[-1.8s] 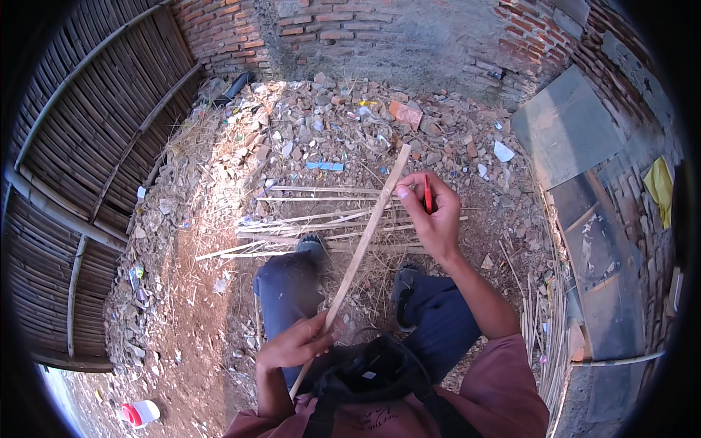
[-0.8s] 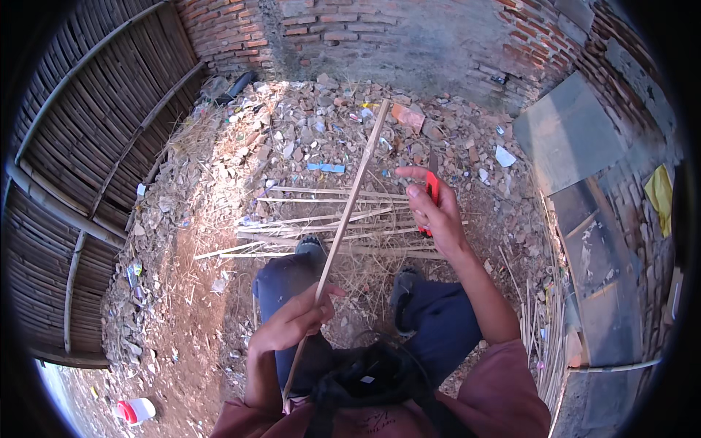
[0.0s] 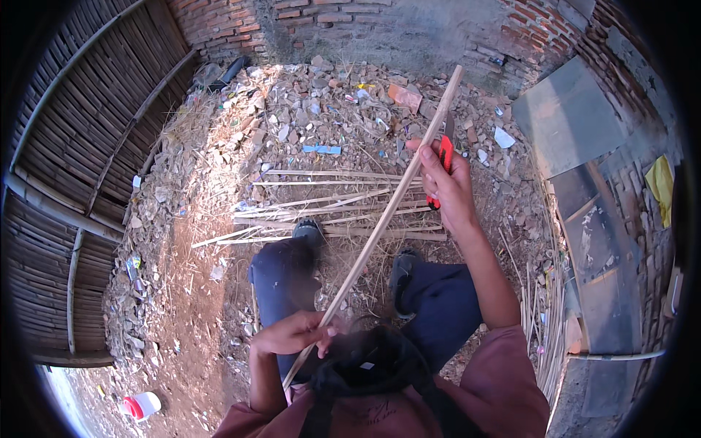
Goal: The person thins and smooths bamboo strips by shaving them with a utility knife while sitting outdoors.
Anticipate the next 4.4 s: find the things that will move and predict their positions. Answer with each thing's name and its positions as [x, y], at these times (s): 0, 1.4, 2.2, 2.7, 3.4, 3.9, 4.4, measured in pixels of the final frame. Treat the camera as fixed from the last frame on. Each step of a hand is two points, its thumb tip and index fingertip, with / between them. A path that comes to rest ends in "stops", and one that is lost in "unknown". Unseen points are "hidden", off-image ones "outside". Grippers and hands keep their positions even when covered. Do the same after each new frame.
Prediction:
red utility knife: [444, 162] [344, 237] [347, 228] [350, 224] [458, 133] [442, 162] [443, 182]
narrow bamboo strip: [378, 232] [335, 194] [338, 184] [335, 194] [277, 225] [222, 248] [241, 295]
left hand: [334, 336]/[344, 332] [342, 252]/[338, 240] [338, 241]/[332, 236] [329, 247]/[321, 231] [263, 296]/[257, 283] [215, 267]/[217, 270] [248, 340]/[248, 339]
right hand: [424, 149]/[408, 146] [342, 250]/[340, 230] [338, 241]/[345, 219] [342, 231]/[344, 216] [450, 138]/[449, 137] [434, 165]/[437, 164] [437, 187]/[440, 187]

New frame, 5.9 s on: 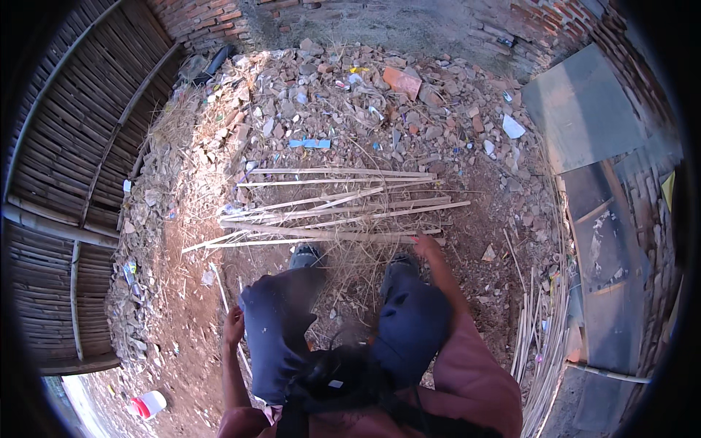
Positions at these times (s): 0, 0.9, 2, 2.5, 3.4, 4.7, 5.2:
red utility knife: [417, 239] [421, 245] [557, 161] [588, 184] [560, 196] [450, 145] [338, 101]
narrow bamboo strip: [230, 318] [231, 318] [178, 404] stops
long flat bamboo strip: [331, 235] [322, 238] [265, 290] [240, 231] [285, 170] [242, 125] [304, 112]
left hand: [245, 312]/[242, 304] [259, 335]/[258, 327] [253, 262]/[244, 248] [231, 175]/[259, 171] [270, 206]/[248, 188] [274, 144]/[283, 131] [351, 179]/[339, 175]
right hand: [414, 248]/[418, 230] [424, 248]/[426, 243] [533, 173]/[546, 154] [553, 167]/[564, 153] [538, 180]/[545, 173] [418, 151]/[415, 130] [299, 122]/[307, 98]

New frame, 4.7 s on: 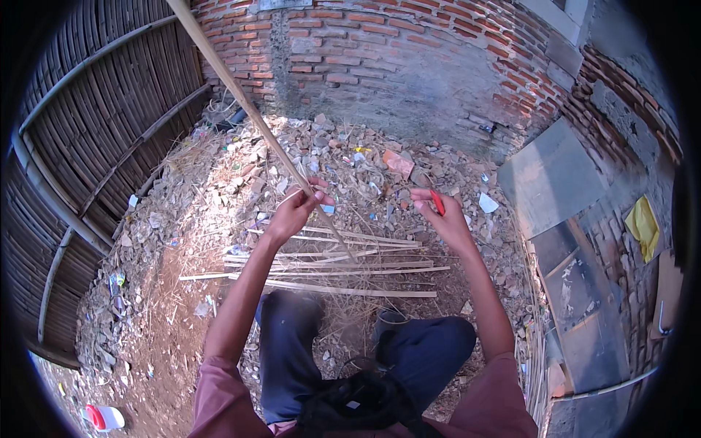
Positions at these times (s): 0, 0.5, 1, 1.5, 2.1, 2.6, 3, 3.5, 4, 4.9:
red utility knife: [437, 201] [373, 167] [390, 172] [411, 220] [418, 222] [426, 216] [434, 212] [429, 219] [383, 233] [354, 259]
long flat bamboo strip: [294, 172] [351, 170] [364, 158] [349, 136] [291, 159] [321, 236] [318, 256] [338, 265] [329, 252] [340, 244]
left hand: [318, 190]/[324, 184] [370, 223]/[356, 223] [324, 221]/[312, 200] [361, 101]/[374, 115] [61, 137]/[69, 152] [145, 284]/[171, 270] outside [299, 301]/[294, 292] [304, 294]/[305, 305] [318, 294]/[316, 306]
right hand: [417, 205]/[414, 193] [348, 176]/[352, 161] [361, 180]/[367, 173] [410, 226]/[416, 218] [414, 194]/[395, 204] [425, 188]/[414, 191] [433, 182]/[421, 186] [428, 190]/[414, 191] [379, 234]/[383, 223] [348, 266]/[360, 260]

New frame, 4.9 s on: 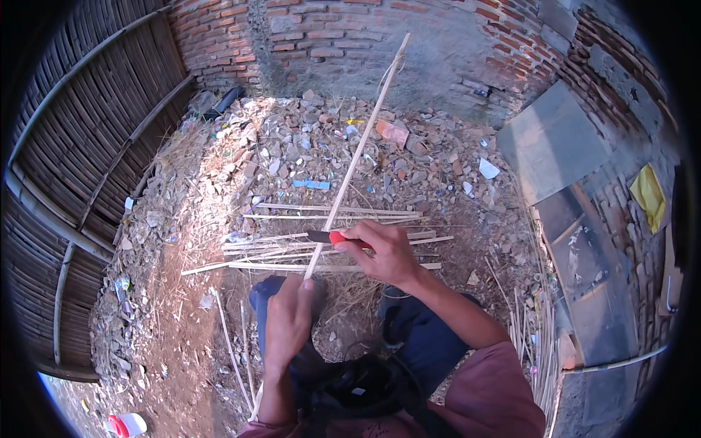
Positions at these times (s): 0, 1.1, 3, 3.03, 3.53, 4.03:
red utility knife: [344, 239] [438, 163] [448, 178] [450, 178] [451, 184] [460, 186]
long flat bamboo strip: [329, 224] [350, 280] [342, 266] [343, 266] [366, 251] [366, 257]
left hand: [309, 280]/[309, 293] [294, 371]/[292, 379] [257, 354]/[248, 347] [254, 352]/[245, 342] [372, 278]/[354, 247] [355, 293]/[354, 282]
right hand: [339, 247]/[350, 239] [427, 156]/[432, 162] [440, 155]/[432, 151] [441, 154]/[434, 150] [442, 157]/[437, 159] [448, 164]/[441, 158]

